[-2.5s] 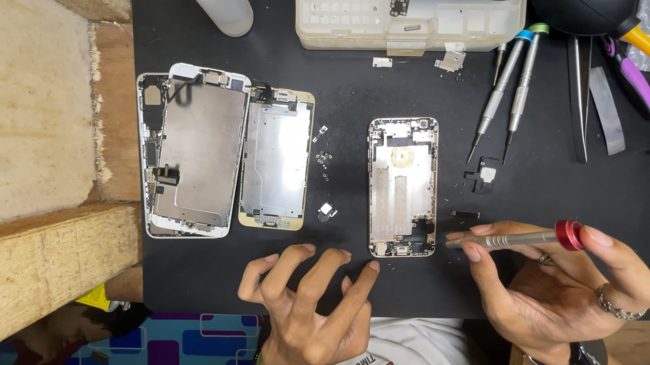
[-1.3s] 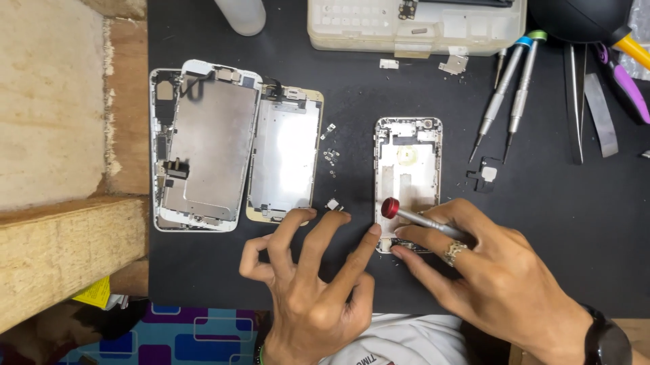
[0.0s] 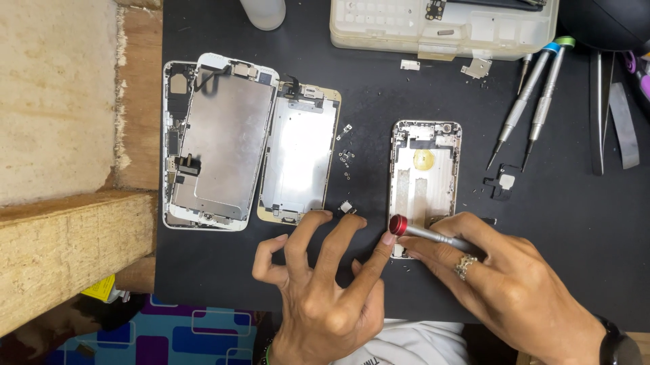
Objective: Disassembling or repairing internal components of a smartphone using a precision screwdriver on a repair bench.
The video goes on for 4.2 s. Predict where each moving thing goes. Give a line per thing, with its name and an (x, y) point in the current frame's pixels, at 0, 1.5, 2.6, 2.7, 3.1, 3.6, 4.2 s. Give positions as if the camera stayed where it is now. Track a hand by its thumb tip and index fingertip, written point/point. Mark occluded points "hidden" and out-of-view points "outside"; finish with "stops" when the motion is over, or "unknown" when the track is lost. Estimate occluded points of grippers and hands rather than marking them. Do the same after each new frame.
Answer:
silver precision screwdriver with red cap: (437, 236) (437, 242) (450, 236) (451, 235) (467, 230) (490, 235) (480, 216)
right hand: (424, 262)/(411, 232) (418, 269)/(412, 236) (431, 271)/(428, 240) (430, 270)/(427, 238) (432, 267)/(440, 232) (448, 271)/(465, 235) (448, 249)/(444, 217)

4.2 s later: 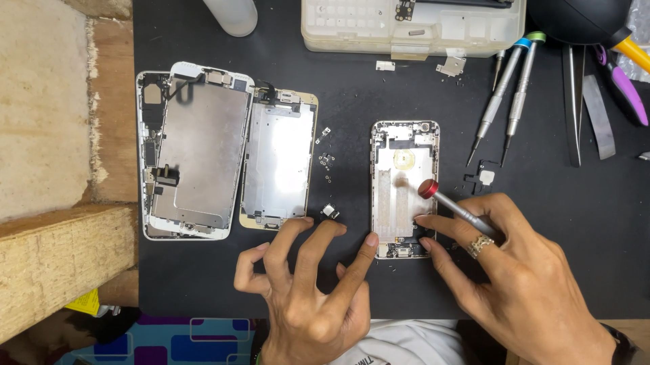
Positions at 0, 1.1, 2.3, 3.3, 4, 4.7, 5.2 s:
silver precision screwdriver with red cap: (460, 211) (447, 216) (487, 219) (588, 233) (436, 233) (422, 234) (419, 236)
left hand: (335, 260)/(377, 239) (333, 262)/(376, 239) (332, 263)/(377, 242) (347, 284)/(387, 253) (336, 273)/(380, 242) stops
right hand: (430, 246)/(424, 214) (414, 263)/(405, 231) (450, 261)/(444, 234) (572, 237)/(566, 245) (415, 265)/(412, 234) (424, 268)/(403, 249) (431, 273)/(404, 243)

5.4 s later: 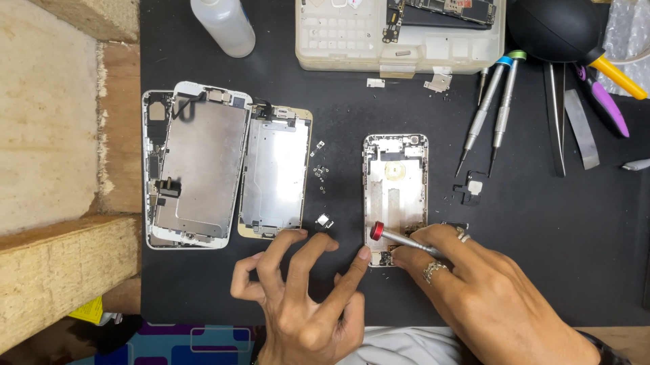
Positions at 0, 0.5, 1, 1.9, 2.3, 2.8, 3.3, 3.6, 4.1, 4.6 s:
silver precision screwdriver with red cap: (412, 243) (485, 201) (476, 234) (572, 235) (560, 236) (563, 251) (585, 250) (503, 261) (539, 261) (455, 293)
left hand: (332, 276)/(370, 250) (330, 279)/(367, 253) (326, 276)/(367, 250) (303, 281)/(318, 259) (296, 287)/(313, 270) (289, 292)/(302, 274) (306, 305)/(334, 284) (335, 314)/(355, 290) (335, 313)/(352, 295) (335, 309)/(350, 294)
right hand: (415, 275)/(393, 247) (492, 228)/(474, 223) (483, 254)/(434, 240) (549, 236)/(638, 234) (529, 235)/(625, 237) (520, 240)/(627, 261) (523, 244)/(539, 262) (459, 264)/(507, 260) (494, 252)/(515, 272) (503, 297)/(433, 277)

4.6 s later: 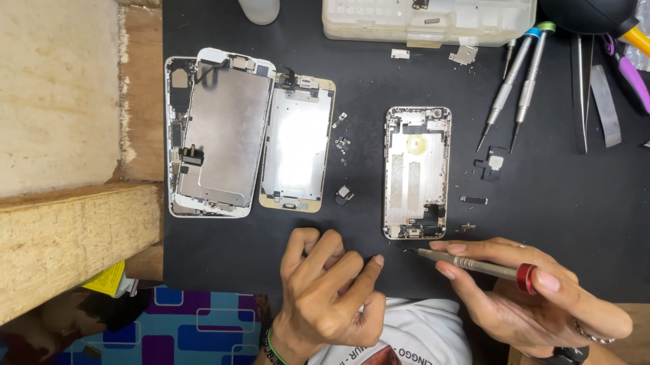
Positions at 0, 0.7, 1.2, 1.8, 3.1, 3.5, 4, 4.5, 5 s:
silver precision screwdriver with red cap: (475, 266) (484, 267) (512, 200) (502, 206) (496, 209) (511, 206) (486, 239) (475, 245) (471, 245)
left hand: (359, 278)/(374, 263) (357, 281)/(380, 258) (368, 249)/(377, 236) (422, 259)/(412, 237) (415, 251)/(410, 243) (392, 242)/(388, 231) (391, 267)/(398, 240) stops
right hand: (527, 267)/(452, 252) (448, 270)/(463, 255) (494, 209)/(582, 183) (489, 223)/(565, 177) (482, 223)/(557, 185) (490, 216)/(581, 192) (499, 259)/(497, 242) (537, 244)/(456, 235) (528, 246)/(456, 235)

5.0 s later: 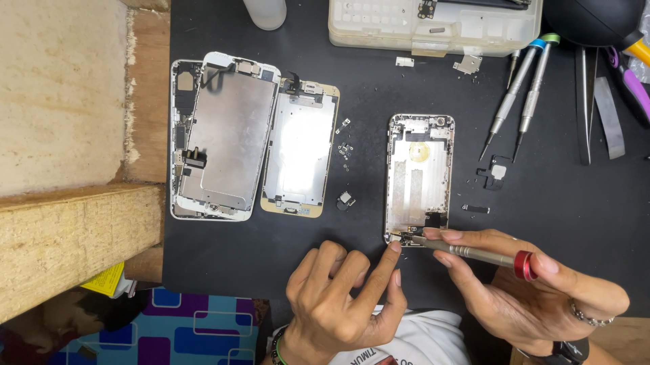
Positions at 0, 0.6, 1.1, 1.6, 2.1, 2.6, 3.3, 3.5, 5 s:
silver precision screwdriver with red cap: (470, 252) (449, 255) (441, 257) (446, 255) (453, 254) (492, 245) (479, 256) (486, 256) (487, 214)
left hand: (390, 269)/(397, 243) (370, 275)/(400, 242) (363, 268)/(399, 240) (362, 267)/(401, 241) (362, 268)/(401, 242) (359, 269)/(389, 233) stops
right hand: (528, 256)/(456, 243) (424, 264)/(498, 259) (417, 263)/(486, 269) (420, 258)/(487, 258) (430, 254)/(493, 258) (477, 243)/(521, 233) (442, 254)/(509, 244) (466, 271)/(498, 249) (470, 228)/(549, 201)

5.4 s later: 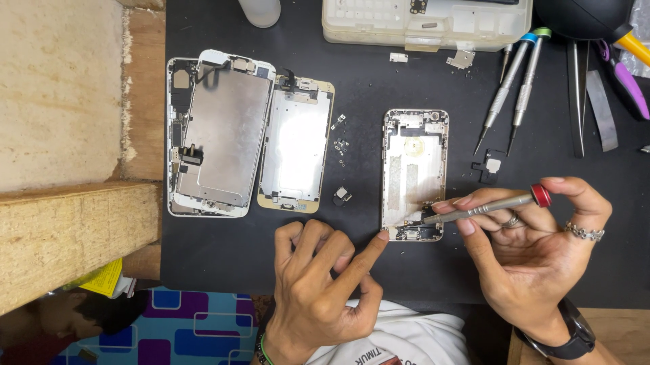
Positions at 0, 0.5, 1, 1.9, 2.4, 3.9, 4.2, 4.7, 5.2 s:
silver precision screwdriver with red cap: (482, 209) (480, 210) (493, 205) (491, 210) (488, 212) (494, 210) (494, 230) (479, 234) (474, 238)
left hand: (356, 267)/(386, 232) (356, 265)/(387, 231) (391, 251)/(388, 232) (411, 248)/(392, 233) (407, 243)/(393, 236) (402, 241)/(392, 227) (368, 273)/(393, 236) (365, 267)/(392, 239) (366, 265)/(393, 239)
right hand: (464, 224)/(540, 193) (462, 224)/(537, 195) (477, 218)/(552, 179) (476, 223)/(552, 186) (473, 225)/(549, 187) (477, 224)/(562, 193) (467, 228)/(540, 211) (455, 235)/(555, 229) (443, 239)/(548, 240)

